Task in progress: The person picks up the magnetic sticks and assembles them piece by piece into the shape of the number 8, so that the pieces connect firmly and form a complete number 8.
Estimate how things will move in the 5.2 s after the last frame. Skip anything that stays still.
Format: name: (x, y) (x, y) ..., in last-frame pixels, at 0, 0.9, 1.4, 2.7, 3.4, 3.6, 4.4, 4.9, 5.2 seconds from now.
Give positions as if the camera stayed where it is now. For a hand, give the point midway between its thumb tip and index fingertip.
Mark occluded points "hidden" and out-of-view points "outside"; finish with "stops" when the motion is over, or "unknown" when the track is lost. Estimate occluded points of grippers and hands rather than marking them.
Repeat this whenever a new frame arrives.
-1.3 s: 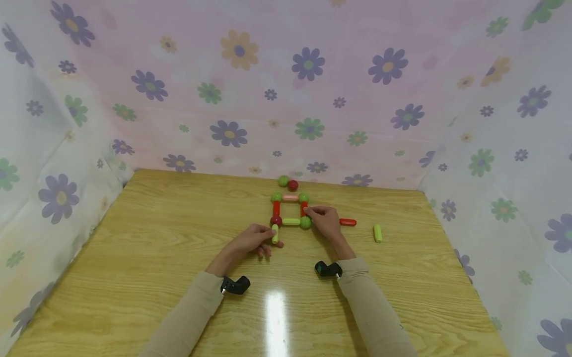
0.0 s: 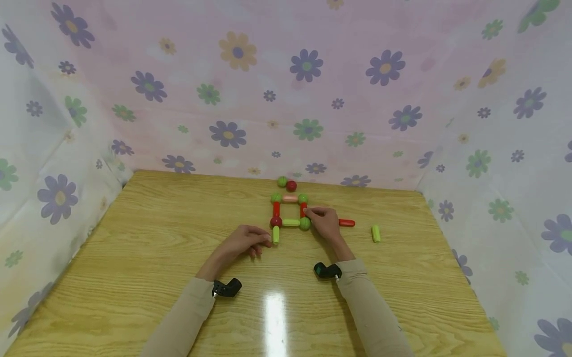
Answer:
green magnetic ball: (282, 181) (282, 181) (282, 181) (282, 183) (267, 186) (264, 189) (258, 213) (263, 227) (266, 236)
left hand: (274, 237) (271, 204) (279, 183) (290, 182) (275, 186) (272, 189) (268, 215) (271, 229) (274, 237)

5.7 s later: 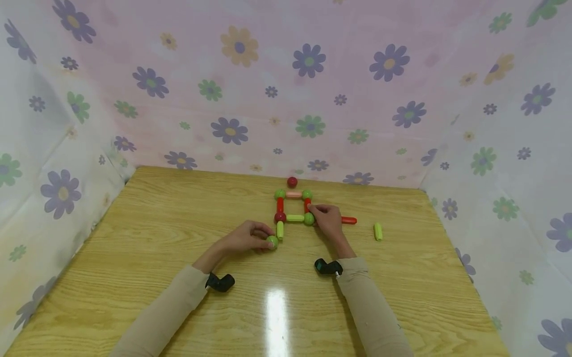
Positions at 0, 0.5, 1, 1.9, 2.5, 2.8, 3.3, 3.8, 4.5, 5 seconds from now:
right hand: (314, 207) (314, 206) (315, 206) (314, 207) (315, 207) (319, 208) (325, 220) (339, 222) (361, 219) (353, 223)

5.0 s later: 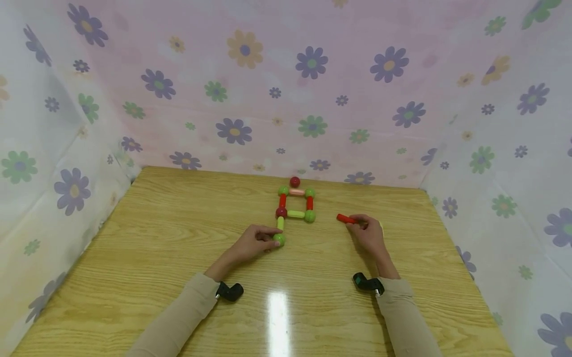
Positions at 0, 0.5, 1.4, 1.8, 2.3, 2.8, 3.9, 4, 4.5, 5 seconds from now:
red magnetic stick: (346, 219) (343, 222) (303, 240) (300, 238) stops
right hand: (354, 222) (352, 225) (315, 241) (311, 240) (307, 240) (306, 240) (313, 219) (313, 211) (317, 191) (308, 181)

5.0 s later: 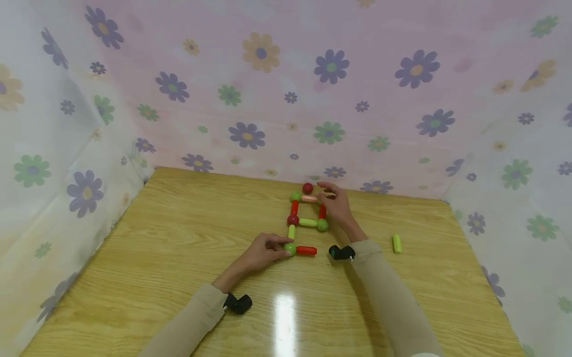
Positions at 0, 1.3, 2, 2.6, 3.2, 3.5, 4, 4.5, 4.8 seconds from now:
dark red magnetic ball: (307, 188) (314, 183) (329, 220) (326, 249) (322, 252) stops
right hand: (322, 189) (320, 182) (335, 218) (331, 248) (329, 249) (329, 250) (329, 250) (356, 233) (392, 227)

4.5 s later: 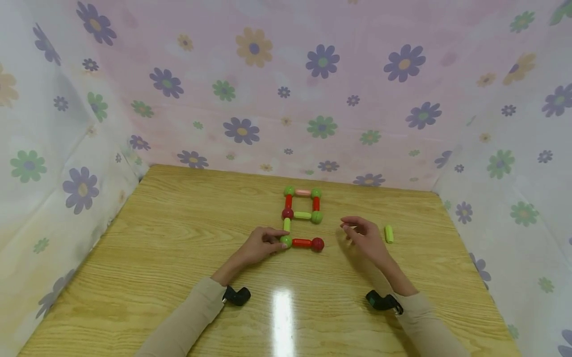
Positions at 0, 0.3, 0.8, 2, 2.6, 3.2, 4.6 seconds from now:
yellow-green magnetic stick: (389, 234) (388, 234) (388, 235) (373, 235) (342, 236) (329, 233) (317, 230)
right hand: (350, 224) (385, 217) (395, 229) (381, 232) (352, 233) (338, 231) (324, 227)

